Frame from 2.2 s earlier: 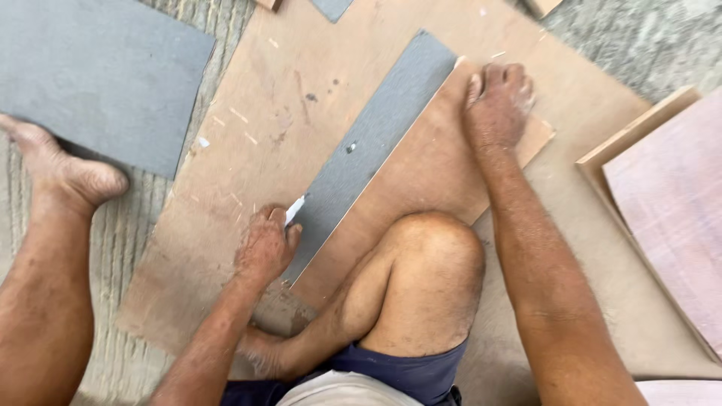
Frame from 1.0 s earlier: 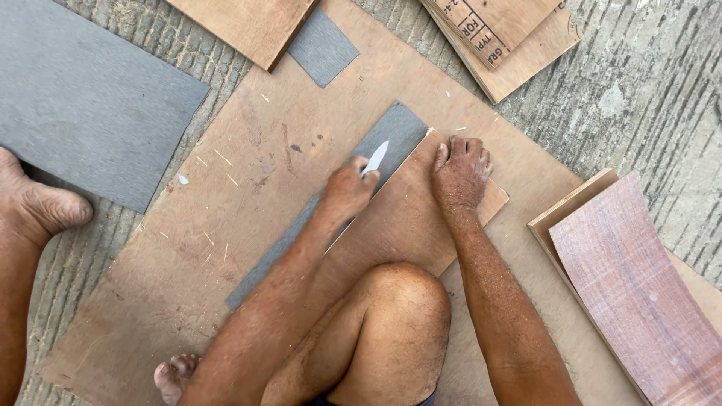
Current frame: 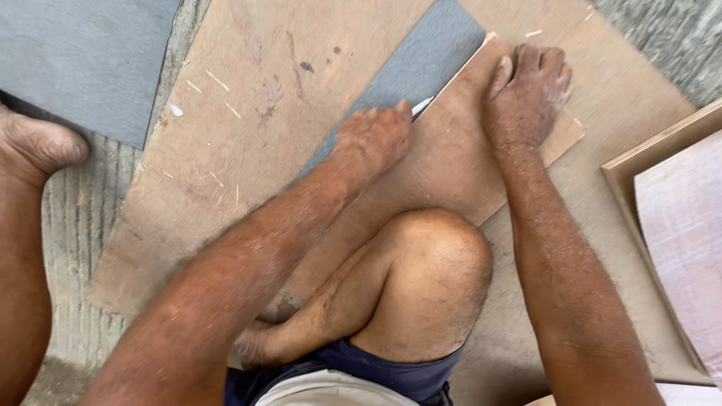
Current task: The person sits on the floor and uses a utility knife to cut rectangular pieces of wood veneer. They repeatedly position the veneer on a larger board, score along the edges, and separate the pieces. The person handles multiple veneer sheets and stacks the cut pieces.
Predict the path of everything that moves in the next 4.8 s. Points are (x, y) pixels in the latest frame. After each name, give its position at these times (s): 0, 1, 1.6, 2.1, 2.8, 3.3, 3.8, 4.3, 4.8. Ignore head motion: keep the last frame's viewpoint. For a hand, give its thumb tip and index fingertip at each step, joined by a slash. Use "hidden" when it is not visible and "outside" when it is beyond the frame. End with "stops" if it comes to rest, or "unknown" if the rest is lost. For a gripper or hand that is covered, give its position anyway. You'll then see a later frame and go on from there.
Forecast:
white utility knife: (419, 108) (221, 112) (295, 184) (304, 212) (259, 248) (237, 227) (251, 210) (252, 214) (254, 195)
narrow gray-backed veneer strip: (400, 81) (272, 126) (171, 56) stops
narrow plywood board: (434, 180) (408, 165) (434, 153) (434, 153) (393, 142) (508, 144) outside (662, 278) (649, 289)
reddish wood-grain veneer panel: hidden hidden hidden hidden (519, 117) outside outside (700, 225) (695, 227)
left hand: (397, 124)/(393, 126) (246, 146)/(217, 133) (318, 196)/(302, 187) (305, 205)/(272, 172) outside (263, 233)/(260, 236) (280, 216)/(268, 219) (275, 220)/(266, 224) (267, 199)/(255, 194)
right hand: (505, 62)/(519, 57) (470, 53)/(485, 44) (480, 165)/(530, 154) (429, 216)/(421, 199) (377, 156)/(387, 142) (535, 179)/(591, 144) outside (647, 259)/(670, 236) (589, 206)/(625, 183)

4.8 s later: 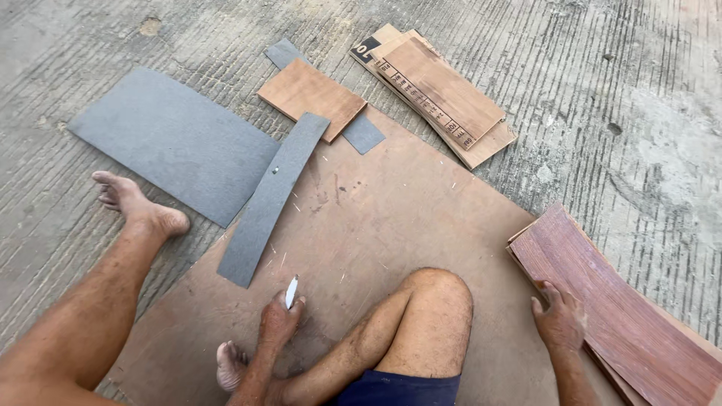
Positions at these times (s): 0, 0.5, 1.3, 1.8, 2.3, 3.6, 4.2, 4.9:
white utility knife: (291, 293) (235, 231) (238, 243) (236, 248) (225, 229) hidden (344, 320) (241, 296)
narrow gray-backed veneer strip: (271, 197) (278, 197) (277, 199) (274, 196) (256, 181) hidden hidden hidden
wide plywood board with printed side: (440, 92) (440, 92) (440, 90) (432, 90) (426, 90) (461, 181) (493, 174) (352, 235)
large gray veneer sheet: (175, 143) (175, 143) (175, 143) (175, 143) (175, 143) (277, 167) (324, 238) (292, 267)
left hand: (302, 295)/(291, 295) (255, 240)/(226, 231) (261, 261)/(230, 235) (262, 267)/(233, 234) (250, 240)/(222, 215) (298, 188)/(290, 189) (285, 258)/(283, 260) (261, 295)/(263, 293)
right hand: (531, 299)/(545, 280) (442, 240)/(450, 229) (451, 168)/(479, 142) (417, 164)/(442, 148) (425, 155)/(436, 135) (501, 222)/(485, 223) (547, 233)/(532, 227) (439, 237)/(449, 229)

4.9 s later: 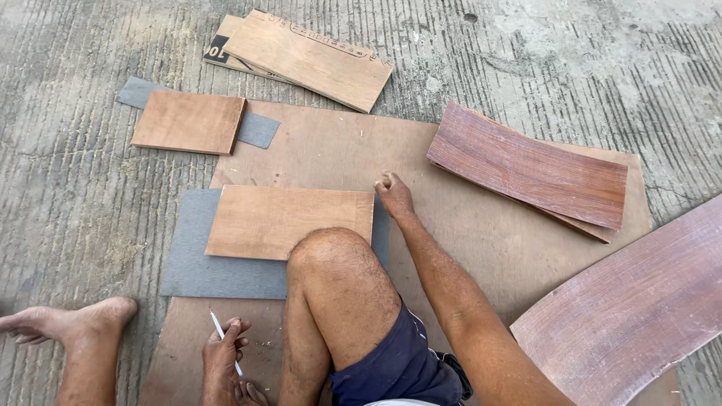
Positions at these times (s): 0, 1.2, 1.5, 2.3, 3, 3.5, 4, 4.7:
white utility knife: (220, 330) (209, 246) (204, 248) (200, 251) (202, 251) (203, 249) (213, 252) (223, 261)
wide plywood board with printed side: (291, 221) (299, 229) (301, 227) (302, 229) (301, 230) (292, 246) (313, 234) (323, 243)
left hand: (238, 319)/(240, 317) (221, 245)/(218, 237) (216, 249)/(216, 244) (214, 251)/(212, 246) (216, 251)/(214, 246) (217, 250)/(216, 244) (223, 250)/(220, 243) (230, 256)/(230, 248)
right hand: (366, 182)/(372, 171) (375, 256)/(386, 232) (382, 255)/(402, 228) (381, 257)/(398, 230) (379, 253)/(391, 236) (401, 249)/(401, 232) (385, 247)/(388, 233) (411, 263)/(413, 256)

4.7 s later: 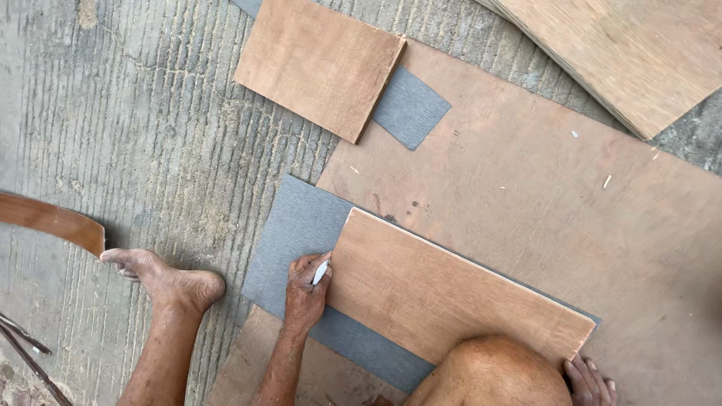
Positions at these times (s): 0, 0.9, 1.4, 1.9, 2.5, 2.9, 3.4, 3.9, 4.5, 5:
white utility knife: (320, 272) (299, 281) (298, 276) (315, 275) (294, 256) (344, 217) (356, 212) (336, 248) (318, 279) (373, 206)
wide plywood board with printed side: (451, 295) (413, 306) (411, 303) (445, 299) (422, 283) (454, 269) (455, 273) (460, 282) (454, 287) (454, 283)
left hand: (330, 268)/(333, 254) (312, 278)/(314, 269) (315, 274)/(314, 266) (329, 270)/(330, 256) (249, 241)/(254, 233) (98, 262)/(151, 263) (109, 262)/(157, 258) (324, 258)/(322, 241) (305, 297)/(308, 291) (355, 225)/(360, 217)
right hand: (565, 368)/(573, 355) (543, 382)/(561, 371) (535, 382)/(548, 371) (559, 387)/(568, 368) (431, 235)/(439, 209) (388, 200)/(397, 189) (392, 199)/(398, 188) (391, 200)/(399, 192) (374, 202)/(383, 193) (380, 203)/(389, 192)

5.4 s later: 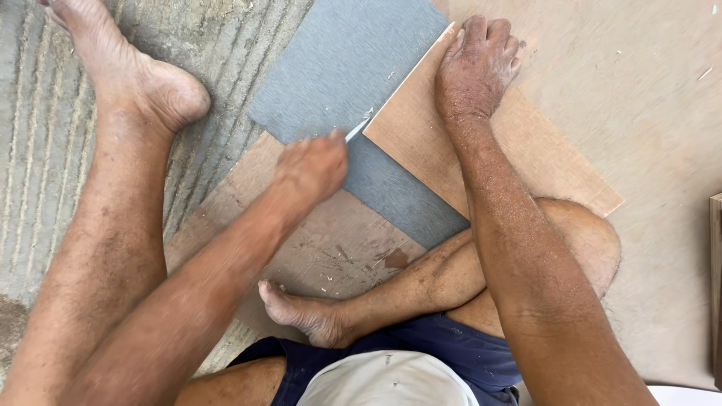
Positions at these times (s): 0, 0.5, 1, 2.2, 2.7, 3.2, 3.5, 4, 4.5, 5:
white utility knife: (355, 131) (398, 54) (425, 41) (223, 2) (436, 24) (435, 28) (433, 34) (434, 33) (433, 39) (305, 201)
wide plywood board with printed side: (502, 147) (505, 150) (506, 144) (501, 140) (507, 132) (508, 136) (507, 140) (507, 142) (507, 143) (503, 148)
left hand: (332, 151)/(328, 157) outside (402, 64)/(384, 31) outside outside/(79, 6) outside/(83, 6) outside outside (407, 60)/(403, 60) (291, 212)/(287, 210)

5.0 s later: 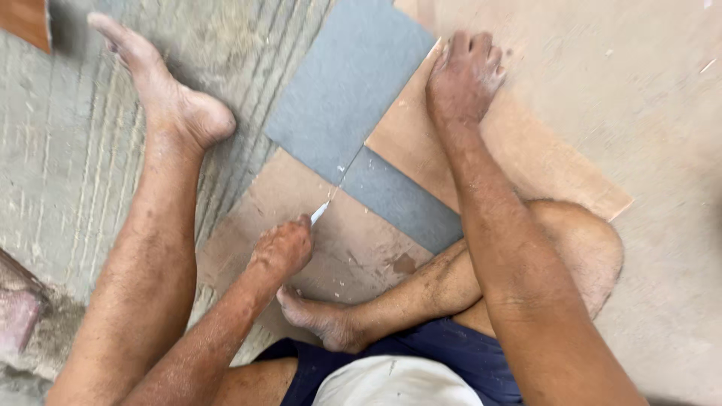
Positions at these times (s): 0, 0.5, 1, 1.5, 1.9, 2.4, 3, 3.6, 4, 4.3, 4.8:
white utility knife: (319, 212) (286, 67) (152, 45) (360, 204) (376, 199) (368, 173) (389, 53) (393, 83) (393, 150) (387, 153) (377, 152)
wide plywood board with printed side: (502, 152) (507, 148) (511, 154) (487, 142) (487, 142) (481, 126) (498, 139) (503, 130) (506, 129) (492, 131) (478, 127)
large gray veneer sheet: (395, 197) (395, 197) (395, 197) (395, 197) (395, 197) (417, 183) (423, 147) (424, 123) (425, 121) (423, 108) (419, 109)
short gray veneer offcut: (347, 85) (353, 83) outside (157, 8) stops
left hand: (305, 221)/(303, 220) (321, 98)/(293, 86) (181, 45)/(90, 27) (391, 205)/(381, 198) (397, 186)/(384, 182) (408, 176)/(383, 173) (393, 81)/(383, 67) (409, 114)/(393, 97) (419, 172)/(403, 164) (416, 168)/(401, 161) (404, 168)/(390, 160)
right hand: (442, 49)/(456, 39) (440, 41)/(454, 31) (442, 31)/(455, 22) (571, 134)/(587, 96) (573, 151)/(602, 108) (574, 155)/(601, 114) (558, 233)/(563, 210) (597, 216)/(594, 199) (651, 165)/(647, 144) (514, 172)/(530, 149) (497, 176)/(511, 152)

